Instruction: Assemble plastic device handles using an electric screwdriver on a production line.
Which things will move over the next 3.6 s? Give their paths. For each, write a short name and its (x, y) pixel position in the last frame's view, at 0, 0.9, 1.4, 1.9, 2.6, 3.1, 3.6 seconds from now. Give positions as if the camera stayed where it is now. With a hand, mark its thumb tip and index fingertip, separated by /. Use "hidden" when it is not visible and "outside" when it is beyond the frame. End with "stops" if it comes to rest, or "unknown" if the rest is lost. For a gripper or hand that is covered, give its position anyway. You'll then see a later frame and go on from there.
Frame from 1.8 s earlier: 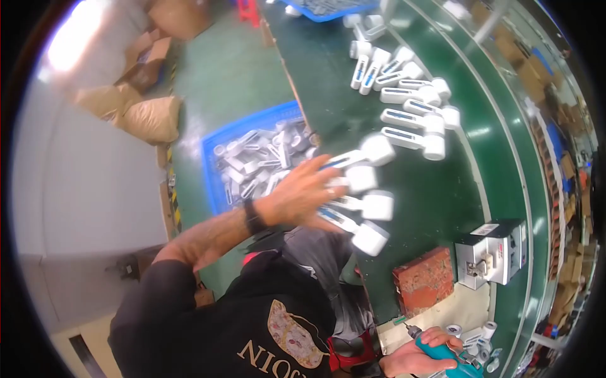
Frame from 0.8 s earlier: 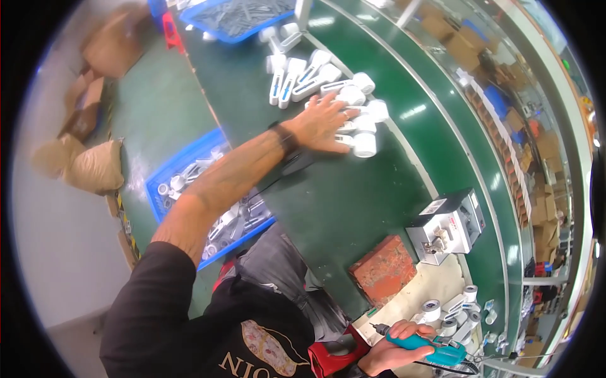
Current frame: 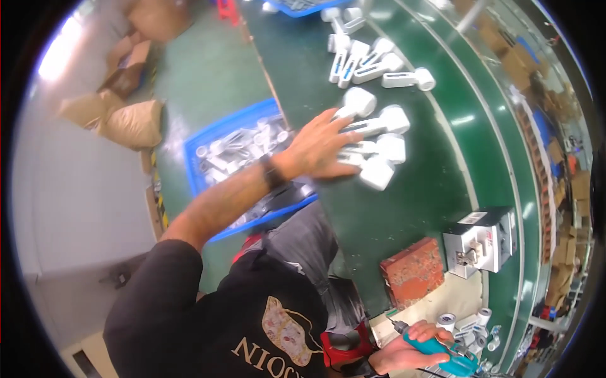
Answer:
teal electric screwdriver: (441, 355) (442, 344) (435, 355) (441, 348) (428, 351) (435, 338) (434, 333)
bunch of white plastic handles: (360, 60) (360, 60) (357, 61) (255, 125) hidden hidden hidden
left hand: (353, 166)/(360, 136) (316, 97)/(314, 78) (362, 87)/(362, 69) (258, 160)/(255, 139) (399, 93)/(393, 80) (287, 99)/(272, 95) (266, 127)/(261, 113)
right hand: (449, 359)/(442, 331) (451, 353)/(442, 321) (438, 362)/(434, 330) (446, 354)/(439, 324) (425, 351)/(423, 328) (431, 330)/(431, 320) (427, 327)/(431, 317)

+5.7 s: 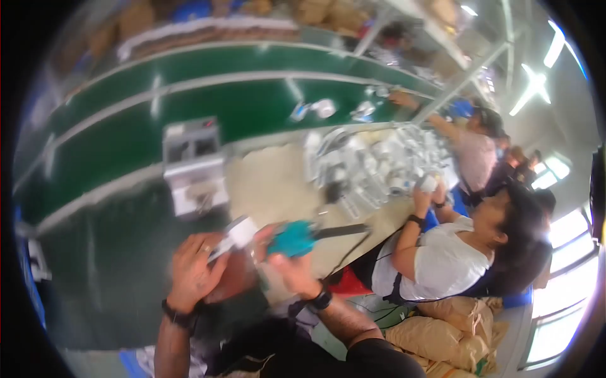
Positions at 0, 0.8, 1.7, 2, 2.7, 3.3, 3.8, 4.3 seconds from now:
teal electric screwdriver: (290, 241) (235, 145) (270, 187) (267, 188) (245, 150) (274, 184) (273, 204) (272, 204)
white plastic device handle: (233, 237) (243, 236) (243, 235) (241, 237) (244, 234) (245, 233) (238, 237) (234, 236)
left hand: (226, 254)/(223, 243) (242, 247)/(238, 228) (243, 245)/(236, 226) (242, 245)/(235, 228) (242, 244)/(236, 228) (238, 241)/(234, 225) stops
right hand: (271, 257)/(263, 233) (216, 147)/(211, 151) (251, 193)/(247, 182) (247, 195)/(244, 186) (220, 155)/(216, 155) (253, 184)/(244, 182) (252, 212)/(246, 203) (254, 210)/(248, 209)

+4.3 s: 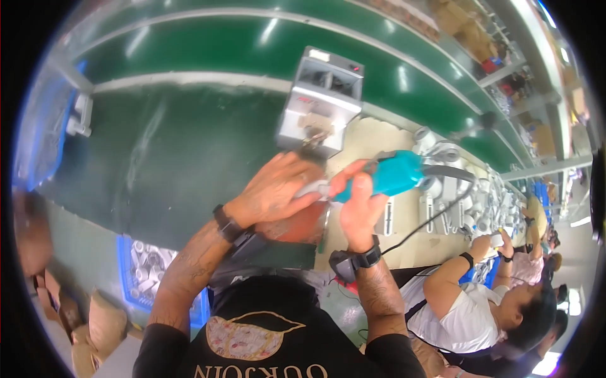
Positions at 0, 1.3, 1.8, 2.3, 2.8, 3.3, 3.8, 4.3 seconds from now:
teal electric screwdriver: (382, 178) (443, 229) (413, 225) (389, 193) (389, 120) (366, 103) (391, 162) (390, 168)
white plastic device handle: (317, 189) (161, 125) stops
white plastic device handle: (389, 214) (392, 183) (328, 203) (312, 203) (318, 201) (310, 197) (321, 197) (319, 198)
left hand: (314, 198)/(323, 179) (384, 199)/(370, 190) (315, 211)/(321, 190) (315, 213)/(321, 191) (319, 206)/(323, 187) stops
right hand: (364, 175)/(353, 170) (436, 221)/(424, 209) (414, 231)/(383, 198) (389, 195)/(359, 166) (377, 109)/(355, 105) (347, 96)/(332, 99) (373, 153)/(360, 143) (375, 162)/(360, 149)

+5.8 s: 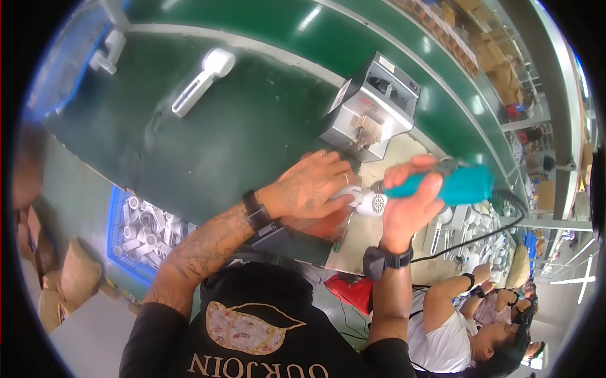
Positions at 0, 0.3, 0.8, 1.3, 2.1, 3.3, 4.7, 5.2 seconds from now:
teal electric screwdriver: (442, 185) (430, 208) (426, 202) (453, 271) (464, 288) (424, 119) (439, 161) (419, 128)
white plastic device handle: (362, 199) (354, 196) (350, 194) (311, 154) (212, 87) stops
white plastic device handle: hidden hidden hidden (425, 207) (419, 198) (345, 199) (358, 203) (350, 199)
left hand: (345, 201)/(351, 185) (344, 200)/(354, 184) (344, 200)/(350, 183) (288, 173)/(294, 156) (417, 210)/(405, 197) (344, 209)/(355, 188) (342, 204)/(352, 185) (340, 203)/(352, 189)
right hand: (433, 172)/(411, 158) (421, 201)/(404, 180) (405, 197)/(391, 190) (451, 277)/(426, 240) (439, 286)/(424, 256) (408, 111)/(393, 109) (426, 149)/(405, 140) (408, 119)/(391, 118)

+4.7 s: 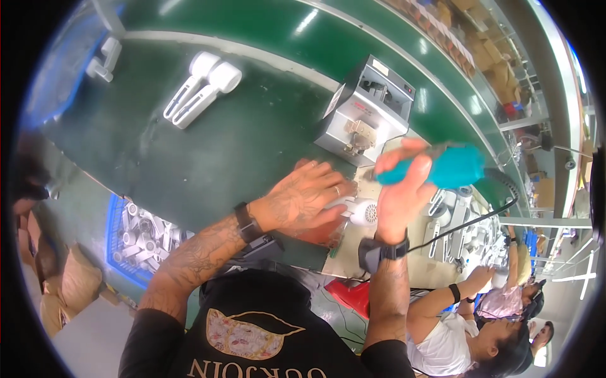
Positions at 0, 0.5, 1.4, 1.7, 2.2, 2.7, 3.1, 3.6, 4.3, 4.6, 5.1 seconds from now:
teal electric screwdriver: (435, 168) (414, 133) (418, 219) (422, 221) (455, 264) (450, 264) (431, 242) (415, 185) (415, 185) (416, 204) (458, 283)
white plastic device handle: (191, 83) (191, 83) (191, 83) (191, 83) (191, 83) (191, 83) (191, 83) (191, 83) (174, 69) (167, 78) (167, 78)
white plastic device handle: (207, 94) (207, 94) (207, 94) (207, 94) (207, 94) (207, 94) (207, 94) (207, 94) (200, 72) (193, 85) (193, 85)
white plastic device handle: (354, 210) (346, 205) (345, 206) (345, 206) (355, 231) (251, 120) (238, 114) (238, 113) (213, 90) (205, 100) (205, 100)
left hand: (339, 210)/(349, 191) (337, 210)/(348, 195) (337, 209)/(349, 191) (337, 212)/(349, 193) (332, 233)/(344, 223) (246, 140)/(238, 124) (232, 132)/(222, 117) (230, 131)/(221, 114) (206, 108)/(196, 89) (291, 127)/(291, 105) (418, 222)/(405, 208)
right hand: (422, 154)/(402, 145) (403, 124)/(386, 123) (402, 214)/(386, 197) (399, 212)/(383, 199) (451, 261)/(429, 231) (435, 259)/(418, 230) (399, 237)/(407, 203) (383, 376)/(371, 356) (376, 326)/(379, 309) (380, 200)/(409, 190) (420, 272)/(427, 251)

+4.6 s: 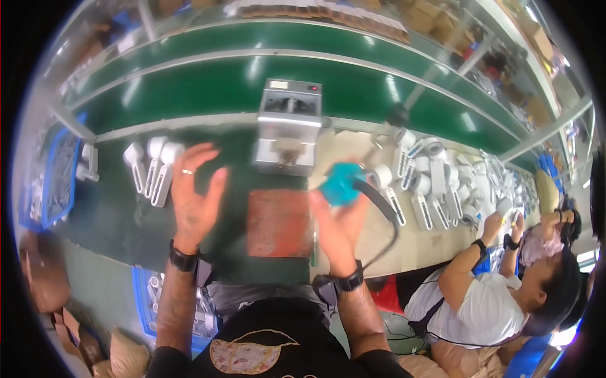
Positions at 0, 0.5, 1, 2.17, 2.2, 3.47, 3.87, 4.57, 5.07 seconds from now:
teal electric screwdriver: (342, 184) (424, 244) (426, 257) (308, 188) (308, 188) (315, 191) (319, 186) (312, 119) (323, 168)
white plastic device handle: (388, 192) (393, 191) (382, 199) (278, 216) (278, 216) (277, 218) (281, 216) (270, 211) (277, 209)
left hand: (217, 170)/(209, 154) (393, 202)/(375, 194) (368, 202)/(357, 189) (302, 228)/(294, 211) (302, 228)/(293, 212) (303, 230)/(291, 219) (305, 226)/(301, 209) (299, 222)/(299, 201) (299, 220)/(299, 198)
right hand: (317, 196)/(348, 175) (390, 249)/(398, 225) (394, 261)/(399, 235) (338, 198)/(323, 174) (338, 198)/(323, 174) (328, 200)/(318, 178) (344, 191)/(324, 171) (298, 118)/(292, 121) (323, 169)/(321, 160)

